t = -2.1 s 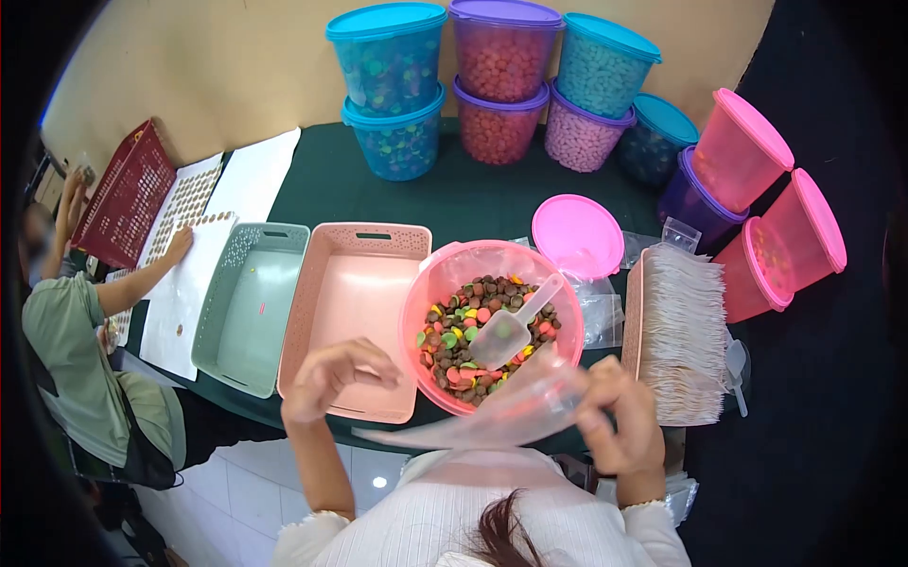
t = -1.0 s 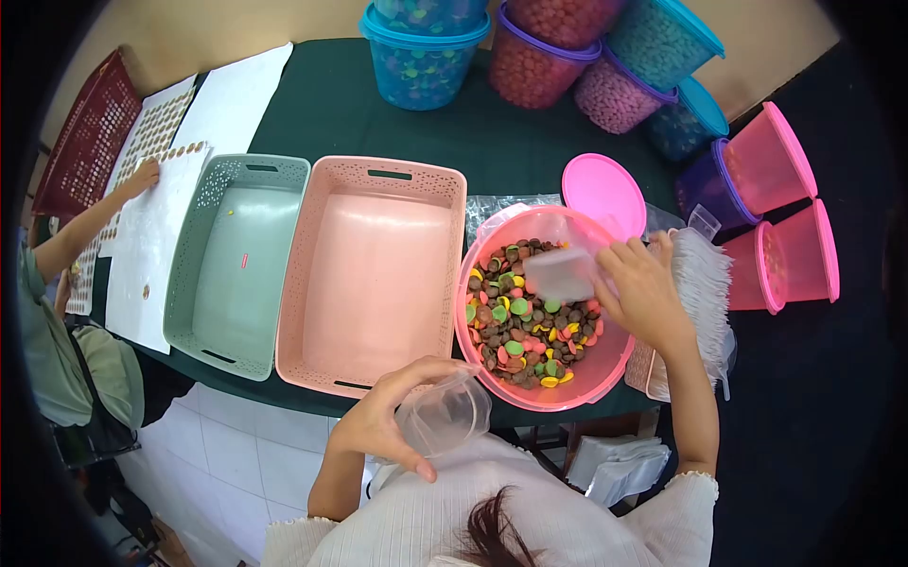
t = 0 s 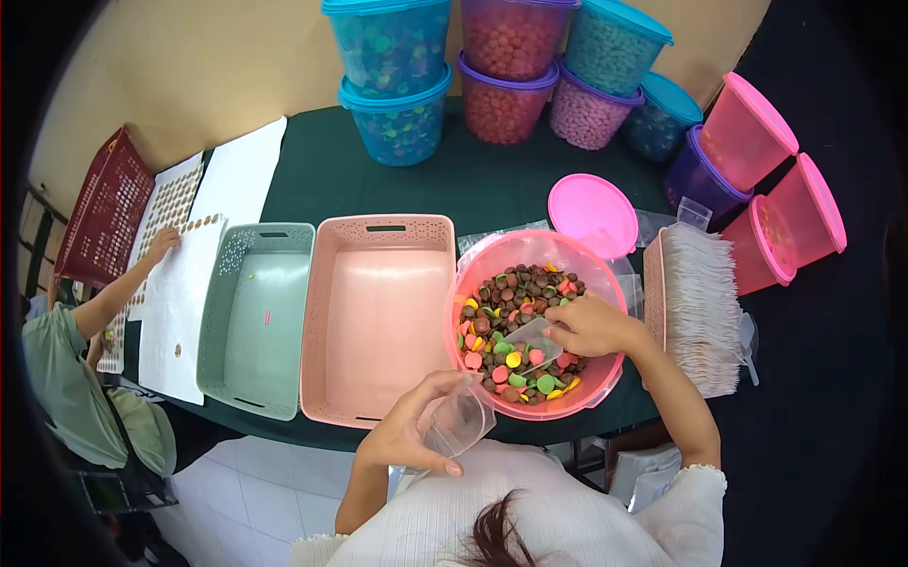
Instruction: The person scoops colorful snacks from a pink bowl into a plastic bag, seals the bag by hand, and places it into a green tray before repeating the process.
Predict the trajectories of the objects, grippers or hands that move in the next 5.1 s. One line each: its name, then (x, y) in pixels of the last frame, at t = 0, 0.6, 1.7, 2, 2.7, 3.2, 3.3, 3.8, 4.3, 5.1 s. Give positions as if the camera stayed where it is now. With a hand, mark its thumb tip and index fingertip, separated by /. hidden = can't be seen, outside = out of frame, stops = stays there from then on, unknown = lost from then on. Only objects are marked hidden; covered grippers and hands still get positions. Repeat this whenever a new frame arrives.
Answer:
clear zip bag: (453, 421) (455, 424) (557, 322) (551, 324) (414, 417) (423, 398) (425, 397) (434, 407) (469, 387) (469, 402)
translucent plastic scoop: (536, 340) (521, 355) (591, 294) (614, 285) (493, 290) (488, 318) (511, 338) (531, 354) (554, 319) (582, 359)
left hand: (463, 476)/(467, 376) (471, 479)/(467, 380) (583, 363)/(544, 272) (576, 354)/(540, 268) (362, 420)/(428, 344) (380, 399)/(435, 333) (382, 400)/(437, 333) (425, 419)/(438, 337) (506, 425)/(465, 336) (502, 440)/(457, 353)
right hand: (550, 335)/(564, 333) (535, 342)/(548, 338) (621, 287)/(632, 279) (667, 278)/(671, 265) (520, 280)/(511, 276) (509, 311)/(504, 308) (527, 322)/(523, 316) (551, 340)/(567, 339) (586, 303)/(602, 296) (595, 346)/(606, 338)

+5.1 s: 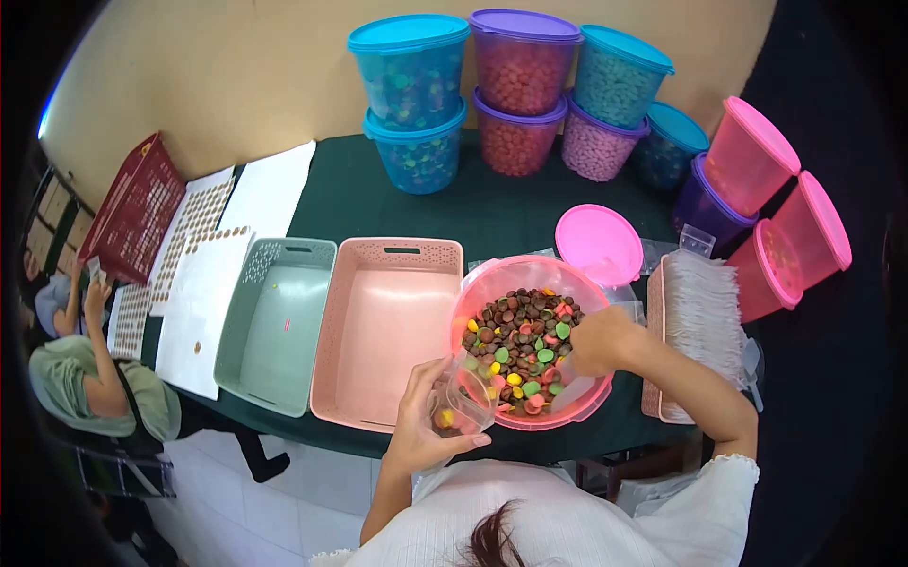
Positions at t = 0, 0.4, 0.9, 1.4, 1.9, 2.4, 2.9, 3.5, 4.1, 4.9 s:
clear zip bag: (458, 403) (474, 414) (475, 400) (492, 394) (484, 390) (524, 411) (520, 442) (423, 464) (249, 419) (248, 365)
translucent plastic scoop: (575, 377) (518, 367) (540, 315) (543, 335) (566, 329) (533, 344) stops
left hand: (487, 441)/(451, 357) (512, 449)/(460, 377) (524, 420)/(460, 366) (533, 415)/(484, 355) (526, 418)/(461, 360) (552, 446)/(469, 385) (510, 454)/(497, 422) (383, 460)/(388, 458) (223, 407)/(225, 401) (224, 355)/(228, 349)
right hand: (584, 361)/(596, 355) (526, 349)/(536, 347) (576, 287)/(578, 293) (573, 302)/(586, 303) (596, 307)/(602, 314) (566, 392)/(555, 359) (548, 445)/(518, 406) (429, 448)/(419, 446) (228, 397)/(226, 391) (229, 349)/(229, 345)

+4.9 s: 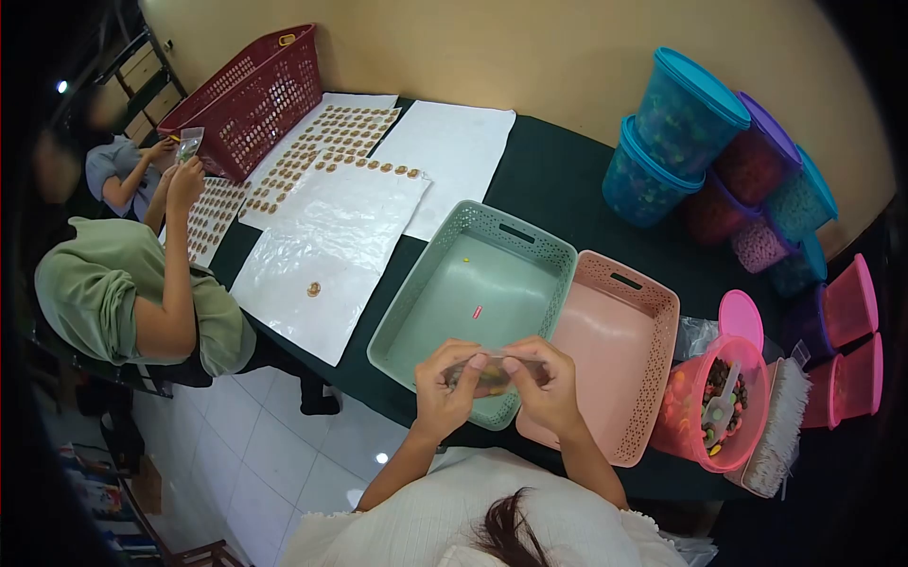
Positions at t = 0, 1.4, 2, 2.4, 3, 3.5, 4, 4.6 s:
clear zip bag: (491, 374) (496, 368) (500, 356) (463, 321) (479, 346) (472, 352) stops
clear zip bag: hidden hidden hidden hidden hidden hidden (781, 471) (816, 428)
left hand: (482, 362)/(488, 354) (489, 355)/(492, 353) (492, 357)/(487, 337) (462, 324)/(453, 310) (477, 369)/(480, 353) (558, 377)/(550, 408) (754, 476)/(733, 489) (766, 458)/(749, 472)
right hand: (507, 360)/(505, 354) (509, 351)/(512, 348) (538, 330)/(524, 326) (570, 354)/(565, 339) (618, 430)/(616, 423) (718, 497)/(720, 486) (787, 456)/(790, 451) (829, 418)/(827, 418)

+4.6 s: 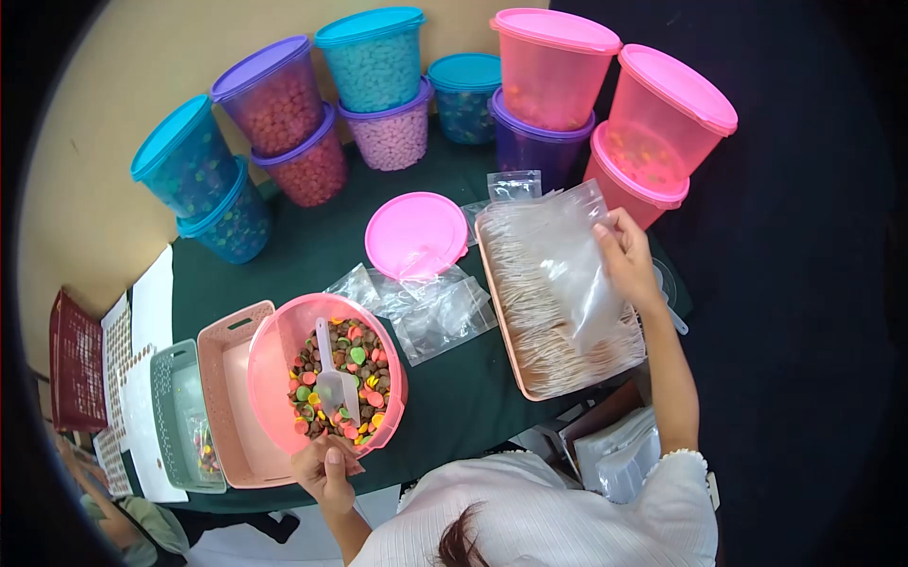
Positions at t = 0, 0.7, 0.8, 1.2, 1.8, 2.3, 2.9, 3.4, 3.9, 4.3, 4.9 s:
translucent plastic scoop: (335, 386) (335, 386) (335, 386) (335, 386) (335, 386) (335, 386) (335, 386) (335, 386) (335, 386) (334, 394) (290, 344)
clear zip bag: (579, 264) (394, 471) (375, 476) (191, 435) (230, 466) (228, 465) (246, 426) (263, 434) (254, 461) (256, 481) (246, 467)
left hand: (328, 446)/(342, 463) (344, 495)/(341, 473) (330, 499)/(329, 488) (227, 509)/(233, 517) (262, 520)/(248, 519) (201, 444)/(181, 425) (212, 431)/(213, 435) (208, 449)/(199, 447) (283, 488)/(231, 433) (277, 513)/(237, 451) (257, 513)/(238, 431)
right hand: (594, 230)/(593, 231) (377, 448)/(365, 440) (355, 458)/(339, 444) (274, 527)/(245, 479) (261, 503)/(238, 489) (260, 490)/(248, 471) (281, 413)/(271, 396) (303, 413)/(276, 394) (269, 433)/(246, 415) (326, 385)/(319, 362) (304, 337)/(289, 328)

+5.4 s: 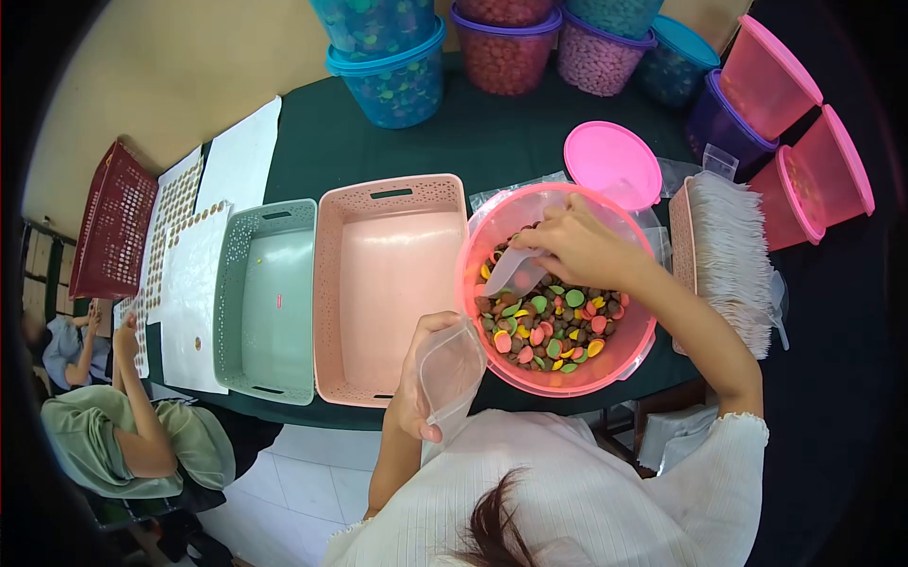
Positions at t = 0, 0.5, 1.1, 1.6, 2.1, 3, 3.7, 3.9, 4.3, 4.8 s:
translucent plastic scoop: (515, 272) (555, 318) (576, 287) (604, 280) (607, 283) (570, 245) (540, 297) (526, 306) (514, 314) (553, 325)
clear zip bag: (450, 376) (454, 383) (464, 398) (547, 351) (554, 356) (499, 385) stops
left hand: (439, 446)/(454, 317) (466, 447)/(447, 322) (500, 437)/(443, 345) (587, 388)/(533, 307) (585, 385)/(531, 313) (526, 445)/(474, 336) stops
right hand: (541, 267)/(520, 253) (576, 316)/(559, 300) (598, 271)/(598, 278) (654, 243)/(654, 238) (661, 250)/(674, 248) (611, 246)/(597, 229) (562, 281)/(550, 268) (550, 288)/(533, 278) (530, 294)/(511, 290) (573, 302)/(569, 304)

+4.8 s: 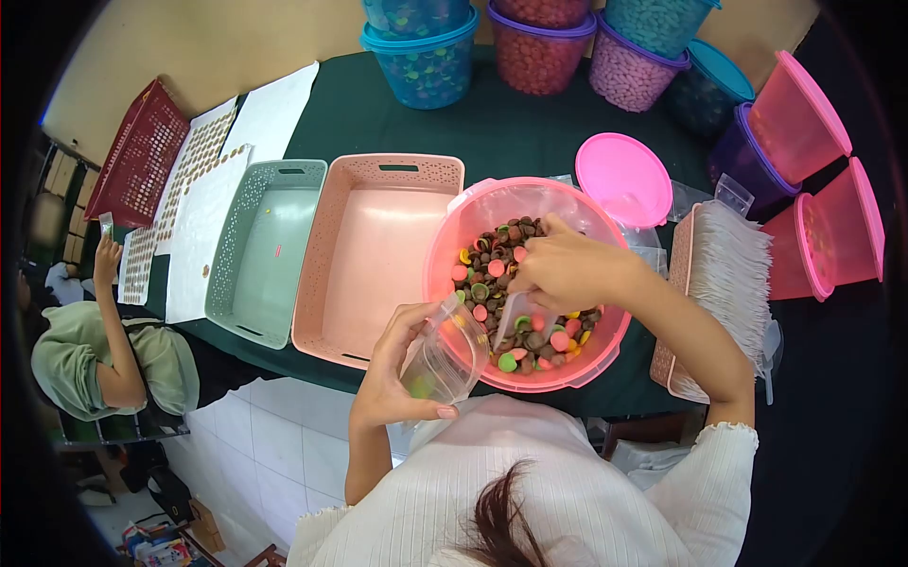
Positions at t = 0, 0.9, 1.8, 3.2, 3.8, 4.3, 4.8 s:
translucent plastic scoop: (522, 319) (531, 266) (556, 244) (498, 268) (501, 297) (514, 319) (526, 326)
left hand: (458, 419)/(437, 308) (480, 390)/(422, 298) (469, 405)/(428, 300) (465, 425)/(429, 309) stops
right hand: (541, 297)/(538, 299) (566, 230)/(574, 235) (594, 239)/(565, 214) (530, 261)/(510, 242) (536, 301)/(518, 281) (542, 313)/(521, 299) (555, 305)/(549, 303)

